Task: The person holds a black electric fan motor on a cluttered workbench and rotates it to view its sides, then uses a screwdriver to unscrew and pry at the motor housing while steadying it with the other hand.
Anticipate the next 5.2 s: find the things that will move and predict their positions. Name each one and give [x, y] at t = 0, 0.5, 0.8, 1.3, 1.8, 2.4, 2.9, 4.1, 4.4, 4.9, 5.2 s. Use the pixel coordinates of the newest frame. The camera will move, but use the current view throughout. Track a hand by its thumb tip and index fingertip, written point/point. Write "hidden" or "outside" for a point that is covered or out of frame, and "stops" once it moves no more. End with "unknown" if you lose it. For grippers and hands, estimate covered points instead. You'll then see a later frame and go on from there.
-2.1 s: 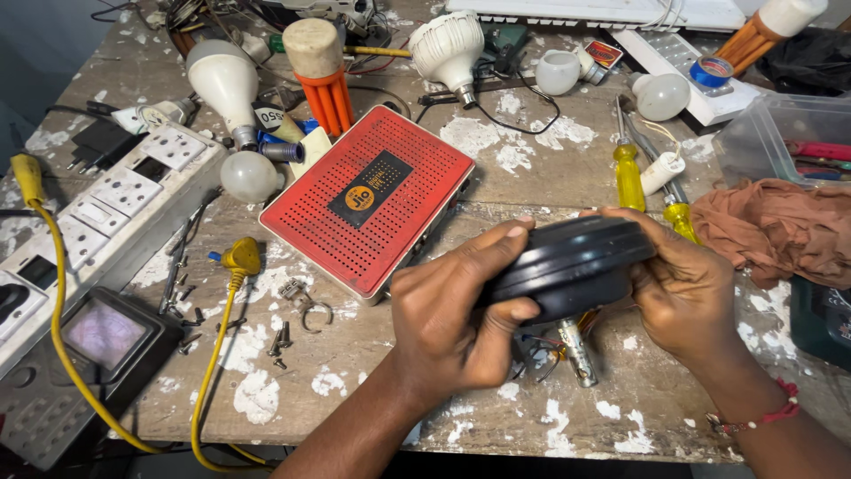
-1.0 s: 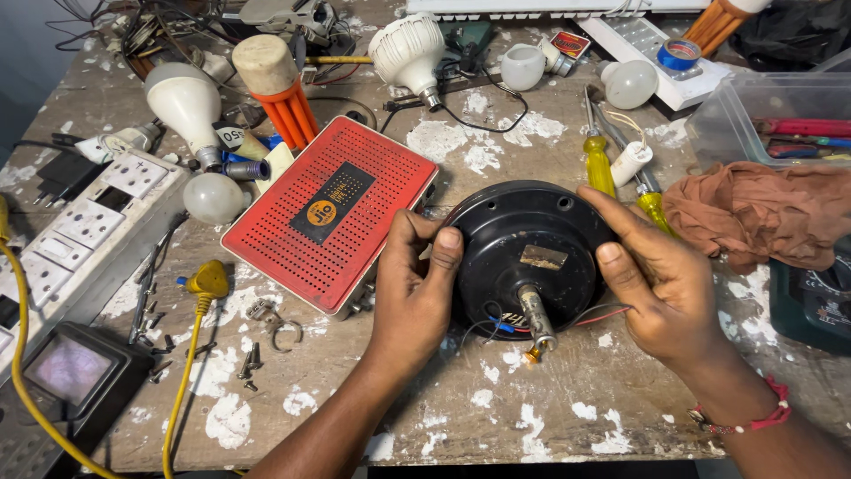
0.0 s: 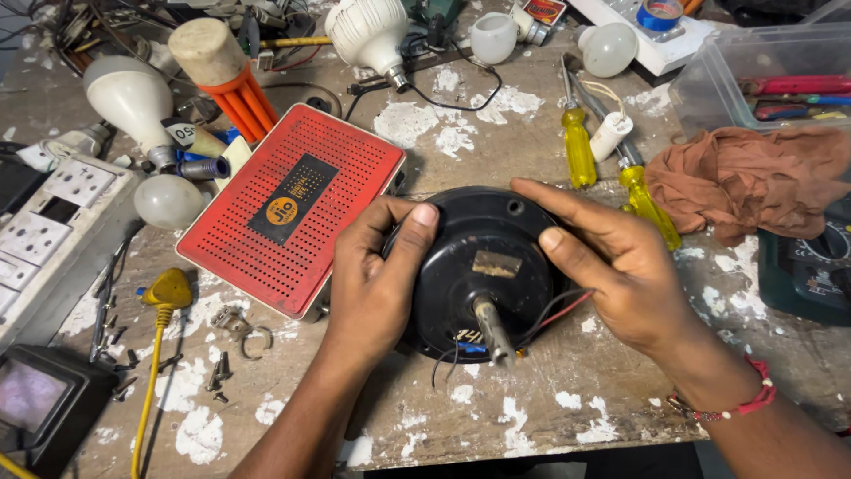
black fan motor: [476, 271] [487, 282] [487, 269] [499, 261] [497, 249] [484, 241] [473, 232] [469, 226] stops
left hand: [427, 215]/[435, 227] [420, 217]/[433, 246] [423, 239]/[439, 220] [447, 281]/[455, 207] [453, 232]/[459, 189] [428, 222]/[429, 189] [424, 208]/[393, 214] [390, 196]/[404, 172] [390, 198]/[404, 174] [377, 197]/[402, 177] [383, 195]/[403, 179]
right hand: [543, 238]/[520, 189] [539, 235]/[514, 202] [564, 252]/[530, 205] [568, 261]/[544, 191] [572, 239]/[552, 171] [555, 217]/[540, 154] [543, 205]/[530, 154] [543, 229]/[528, 155] [543, 230]/[528, 156] [545, 215]/[528, 157] [545, 228]/[529, 157]

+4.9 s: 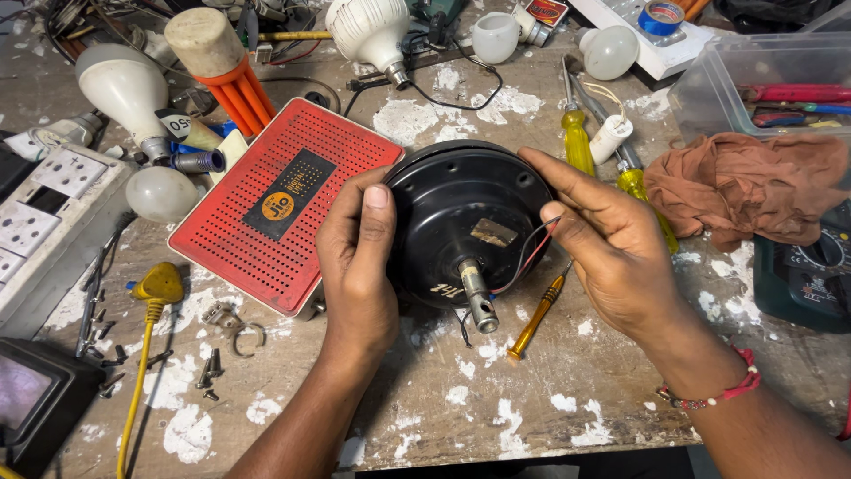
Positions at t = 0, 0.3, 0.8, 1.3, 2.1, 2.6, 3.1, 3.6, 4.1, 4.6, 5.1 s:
black fan motor: [468, 226] [468, 224] [466, 221] [454, 233] [460, 280] [442, 260] [443, 259] [442, 271] [456, 269] stops
left hand: [377, 193]/[402, 174] [382, 191]/[403, 175] [373, 199]/[398, 172] [365, 202]/[398, 203] [427, 274]/[428, 215] [396, 233]/[391, 204] [411, 229]/[400, 195] [391, 217]/[400, 220] [415, 206]/[438, 202] [406, 208]/[433, 204] [395, 204]/[427, 207]
right hand: [546, 216]/[530, 156] [545, 228]/[531, 157] [542, 223]/[530, 154] [530, 218]/[514, 206] [529, 262]/[534, 204] [513, 237]/[499, 192] [515, 239]/[500, 190] [510, 237]/[492, 201] [524, 242]/[508, 199] [528, 251]/[510, 201] [529, 260]/[512, 200]

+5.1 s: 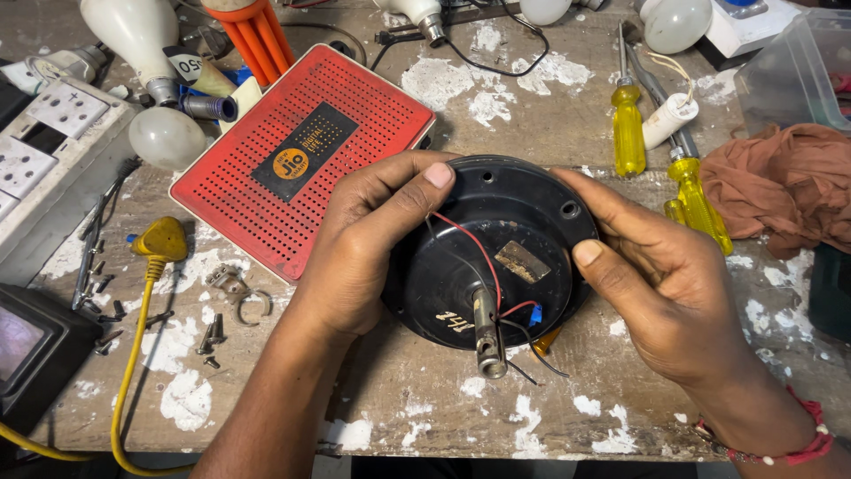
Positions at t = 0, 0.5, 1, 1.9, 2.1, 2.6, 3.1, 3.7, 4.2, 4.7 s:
left hand: [437, 172]/[470, 179] [439, 171]/[467, 183] [439, 175]/[465, 180] [439, 181]/[463, 182] [431, 181]/[461, 182] [409, 183]/[458, 174] [409, 185]/[457, 178] [398, 187]/[452, 179] [402, 193]/[453, 186] [442, 190]/[451, 194]
right hand: [581, 251]/[566, 179] [582, 252]/[564, 180] [580, 251]/[558, 179] [578, 272]/[559, 176] [578, 267]/[559, 174] [582, 251]/[559, 175] [580, 251]/[558, 177] [574, 230]/[545, 181] [578, 239]/[546, 183] [576, 240]/[547, 183]

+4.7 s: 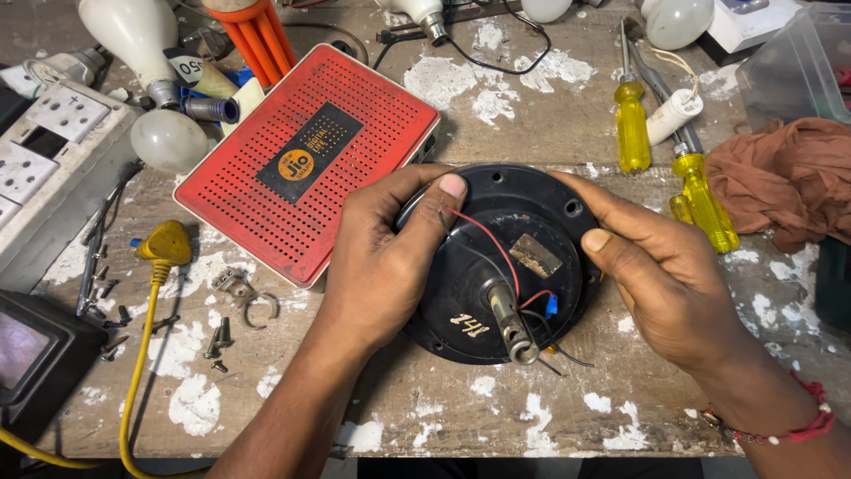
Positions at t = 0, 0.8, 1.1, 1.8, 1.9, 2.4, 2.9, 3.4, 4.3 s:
black fan motor: [499, 263] [528, 274] [545, 274] [528, 259] [520, 267] [504, 280] stops
left hand: [455, 190]/[462, 194] [459, 240]/[478, 186] [471, 241]/[482, 184] [472, 183]/[480, 170] [468, 183]/[475, 177] [454, 184]/[475, 203] [451, 185]/[475, 209] [448, 185]/[474, 209] [442, 194]/[470, 211]
right hand: [589, 238]/[557, 180] [622, 291]/[622, 207] [636, 278]/[631, 195] [625, 239]/[591, 176] [616, 240]/[583, 182] [593, 239]/[561, 193] [601, 249]/[575, 194] [605, 247]/[574, 196] [606, 263]/[580, 204]

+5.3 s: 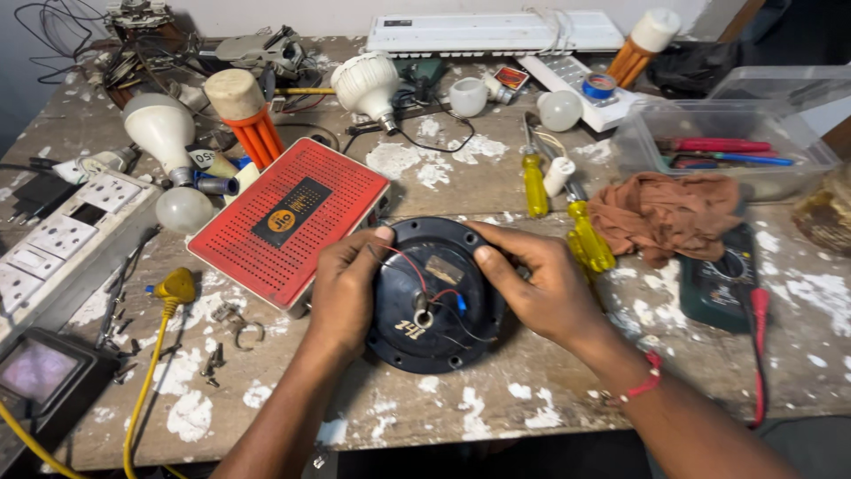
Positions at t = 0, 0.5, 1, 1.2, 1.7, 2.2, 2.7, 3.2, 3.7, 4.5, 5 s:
black fan motor: [432, 294] [411, 327] [415, 326] [426, 334] [408, 297] [400, 362] [407, 334] [407, 323] [395, 315] [397, 312] [410, 310]
small metal screw: hidden hidden hidden hidden hidden hidden [451, 251] [431, 260] [418, 234] [428, 230] [449, 232]
left hand: [383, 231]/[404, 250] [340, 276]/[362, 281] [366, 303]/[354, 281] [373, 291]/[365, 274] [349, 270]/[363, 279] [338, 276]/[360, 288] [336, 278]/[360, 313] [339, 273]/[362, 293] [335, 270]/[352, 271] [337, 267]/[355, 268] [345, 264]/[368, 274]
right hand: [478, 254]/[469, 225] [387, 204]/[377, 185] [127, 379]/[123, 365] [146, 378]/[143, 364] [111, 371]/[119, 363] [168, 343]/[186, 326] [469, 262]/[458, 240] [449, 272]/[441, 257] [439, 245]/[432, 233] [443, 240]/[438, 225] [470, 243]/[463, 228]

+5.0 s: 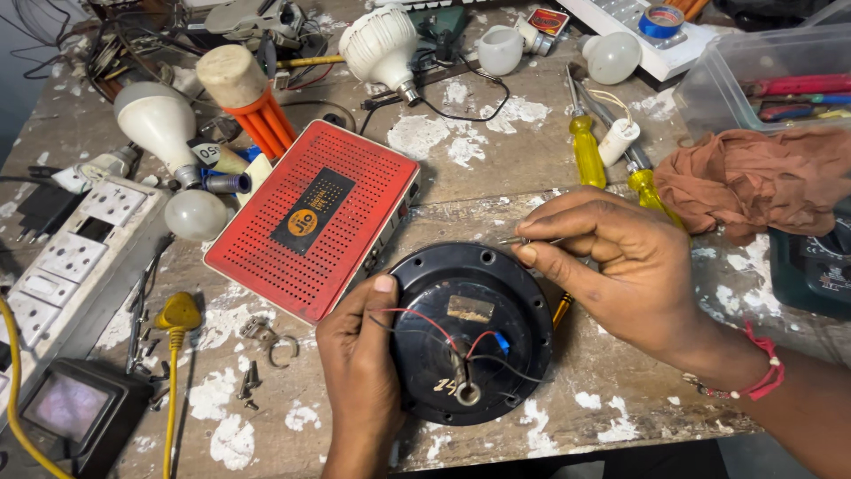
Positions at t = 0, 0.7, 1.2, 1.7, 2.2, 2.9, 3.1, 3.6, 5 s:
black fan motor: [464, 331] [466, 332] [455, 348] [451, 365] [460, 412] [470, 369] [463, 389] [463, 392] [467, 381]
small metal screw: [511, 241] [488, 256] [474, 275] [483, 302] [521, 368] [539, 346] [532, 369] [536, 378] [531, 356]
left hand: [384, 283]/[410, 289] [383, 285]/[412, 295] [373, 297]/[405, 304] [372, 321]/[395, 296] [383, 392]/[396, 337] [407, 396]/[407, 317] [403, 422]/[399, 331] [402, 431]/[403, 329] [403, 412]/[398, 318]
right hand: [538, 253]/[530, 236] [508, 274]/[508, 263] [490, 287]/[485, 268] [499, 316]/[493, 298] [532, 384]/[521, 341] [545, 352]/[549, 324] [542, 378]/[547, 341] [539, 389]/[551, 346] [542, 362]/[557, 341]

